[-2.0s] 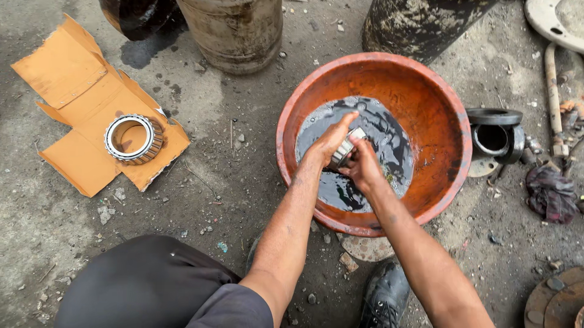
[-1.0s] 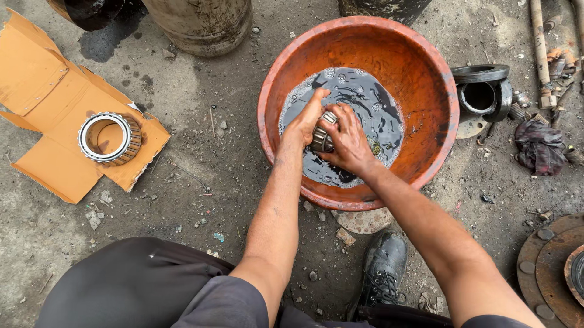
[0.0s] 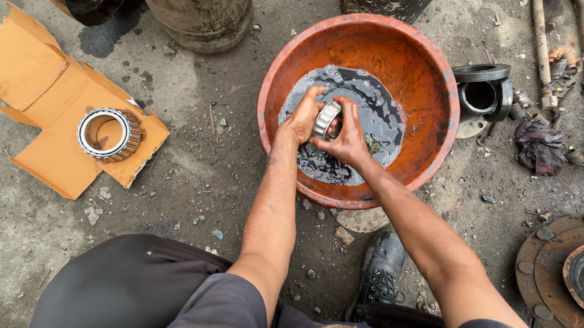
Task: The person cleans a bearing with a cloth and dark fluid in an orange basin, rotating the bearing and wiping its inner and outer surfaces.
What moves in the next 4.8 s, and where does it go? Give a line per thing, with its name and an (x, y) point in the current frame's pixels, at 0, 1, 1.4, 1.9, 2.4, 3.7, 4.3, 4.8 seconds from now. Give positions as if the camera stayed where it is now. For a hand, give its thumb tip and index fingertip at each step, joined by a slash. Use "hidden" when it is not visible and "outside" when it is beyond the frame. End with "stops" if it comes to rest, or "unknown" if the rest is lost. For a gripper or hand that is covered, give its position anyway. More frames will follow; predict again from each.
steel tapered roller bearing: (328, 121) (331, 118) (327, 117) (330, 116) (348, 118) (334, 108) (333, 118) (343, 102)
dark green wet cloth: (372, 144) (370, 143) (349, 143) (331, 103) (362, 122) (352, 116) (340, 108) (347, 124)
left hand: (323, 86)/(338, 109) (329, 96)/(341, 104) (320, 90)/(337, 100) (319, 84)/(327, 88) (325, 86)/(348, 107) (305, 75)/(324, 78) (314, 79)/(329, 92) (302, 83)/(323, 87)
right hand: (314, 131)/(334, 100) (351, 162)/(341, 140) (347, 139)/(348, 128) (329, 115)/(332, 105) (375, 98)/(367, 99) (360, 115)/(358, 91) (342, 118)/(347, 94) (345, 110)/(349, 103)

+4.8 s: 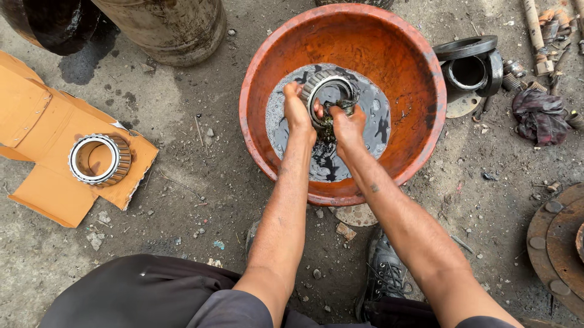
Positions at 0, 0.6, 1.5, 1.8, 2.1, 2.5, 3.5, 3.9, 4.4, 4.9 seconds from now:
steel tapered roller bearing: (328, 97) (319, 102) (294, 97) (298, 102) (309, 105) (296, 102) (322, 107) stops
dark green wet cloth: (332, 120) (324, 122) (332, 120) (345, 126) (340, 133) (381, 135) (342, 138) (340, 115) (341, 126) (341, 136)
left hand: (285, 82)/(307, 84) (275, 74)/(298, 85) (257, 73)/(278, 81) (262, 73)/(282, 81) (287, 79)/(295, 85) (279, 82)/(285, 82) (304, 81)/(309, 89) stops
right hand: (331, 105)/(335, 96) (323, 110)/(327, 103) (355, 92)/(351, 90) (350, 105)/(347, 104) (336, 122)/(336, 116) (367, 108)/(366, 106) (341, 92)/(344, 86) (336, 99)/(337, 88) (326, 105)/(317, 102) (334, 92)/(336, 89)

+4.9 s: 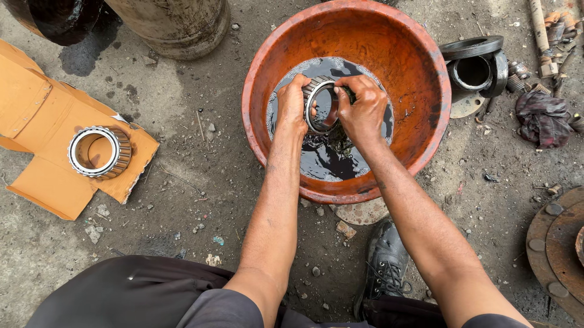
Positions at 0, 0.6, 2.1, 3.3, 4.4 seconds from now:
steel tapered roller bearing: (324, 105) (323, 106) (322, 91) (327, 96) (303, 101)
dark green wet cloth: (345, 132) (341, 92) (318, 142) (334, 120) (330, 129)
left hand: (306, 77)/(313, 86) (311, 75)/(315, 84) (313, 70)/(317, 72) (319, 82)/(324, 74) (292, 82)/(297, 76)
right hand: (337, 88)/(340, 84) (329, 87)/(332, 83) (318, 118)/(317, 119) (348, 88)/(344, 91) (335, 141)/(331, 124)

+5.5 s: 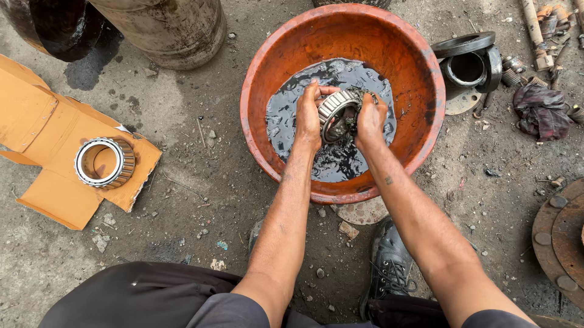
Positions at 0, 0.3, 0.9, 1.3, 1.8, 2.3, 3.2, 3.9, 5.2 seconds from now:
steel tapered roller bearing: (339, 116) (331, 113) (329, 112) (319, 115) (332, 127) (340, 125) (324, 126) stops
dark green wet cloth: (354, 118) (349, 91) (342, 106) (341, 108) (356, 103) (367, 124) (357, 135) (347, 118) (346, 134)
left hand: (312, 83)/(337, 90) (306, 75)/(330, 81) (288, 78)/(319, 77) (305, 77)/(316, 91) (312, 98)/(319, 107) (322, 95)/(326, 108) (323, 103)/(320, 110) (313, 96)/(318, 106) (310, 99)/(314, 110)
right hand: (367, 95)/(359, 95) (352, 92)/(344, 83) (350, 83)/(337, 88) (345, 84)/(333, 89) (347, 93)/(347, 89) (365, 101)/(371, 109) (365, 123)/(365, 118) (343, 107)/(346, 101) (336, 107)/(336, 103)

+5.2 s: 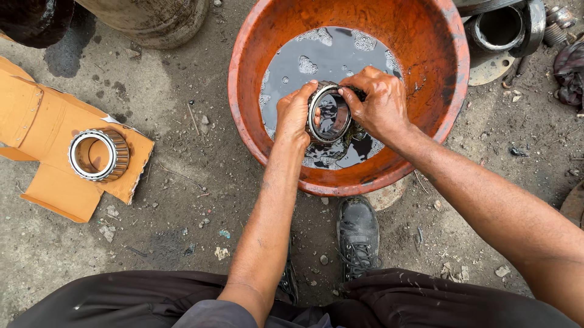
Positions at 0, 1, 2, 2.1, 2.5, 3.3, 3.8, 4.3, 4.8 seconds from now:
steel tapered roller bearing: (328, 113) (333, 116) (330, 114) (329, 113) (307, 110) (305, 107) (321, 111) (338, 108) (333, 108)
dark green wet cloth: (354, 123) (348, 106) (361, 99) (361, 105) (346, 113) (346, 115) (322, 98) (356, 95) (347, 104)
left hand: (313, 80)/(318, 92) (323, 84)/(328, 94) (313, 83)/(321, 91) (312, 83)/(320, 92) (296, 87)/(302, 94) (299, 101)/(300, 85) (299, 80)/(322, 80) (297, 85)/(327, 91) (305, 80)/(336, 93)
right hand: (343, 91)/(342, 85) (338, 96)/(335, 92) (351, 89)/(350, 82) (356, 86)/(353, 81) (337, 124)/(343, 83) (355, 115)/(350, 102) (322, 121)/(318, 94) (359, 76)/(351, 84) (333, 86)/(334, 86)

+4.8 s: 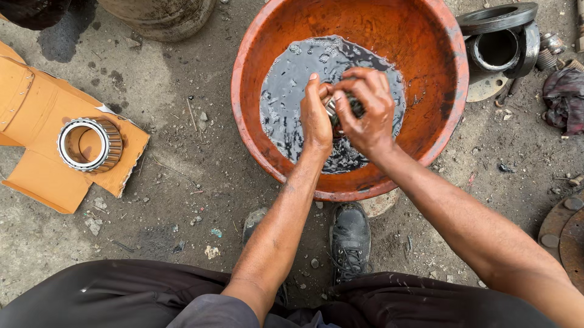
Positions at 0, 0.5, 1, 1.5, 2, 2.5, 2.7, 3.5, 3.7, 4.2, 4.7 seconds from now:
steel tapered roller bearing: (336, 111) (340, 109) (327, 107) (337, 97) (335, 111) (319, 104) (305, 109) (312, 110) (315, 108) (340, 117) (357, 111)
dark green wet cloth: (351, 108) (365, 113) (340, 112) (353, 111) (349, 105) (338, 131) (348, 108) (354, 109) (346, 115) (351, 82) (374, 112)
left hand: (310, 81)/(339, 96) (287, 87)/(329, 86) (295, 74)/(322, 77) (293, 76)/(324, 72) (323, 75)/(333, 77) (289, 86)/(302, 85) (284, 89)/(292, 95) (306, 102)/(311, 87) (302, 95)/(313, 88) (311, 94)/(335, 93) (340, 79)/(348, 97)
right hand: (339, 89)/(340, 89) (372, 84)/(361, 87) (346, 113)/(325, 77) (341, 105)/(343, 96) (351, 114)/(343, 91) (325, 122)/(329, 115) (349, 124)/(360, 87) (365, 119)/(367, 99) (350, 100)/(348, 94) (350, 82)/(354, 76) (374, 78)/(365, 81)

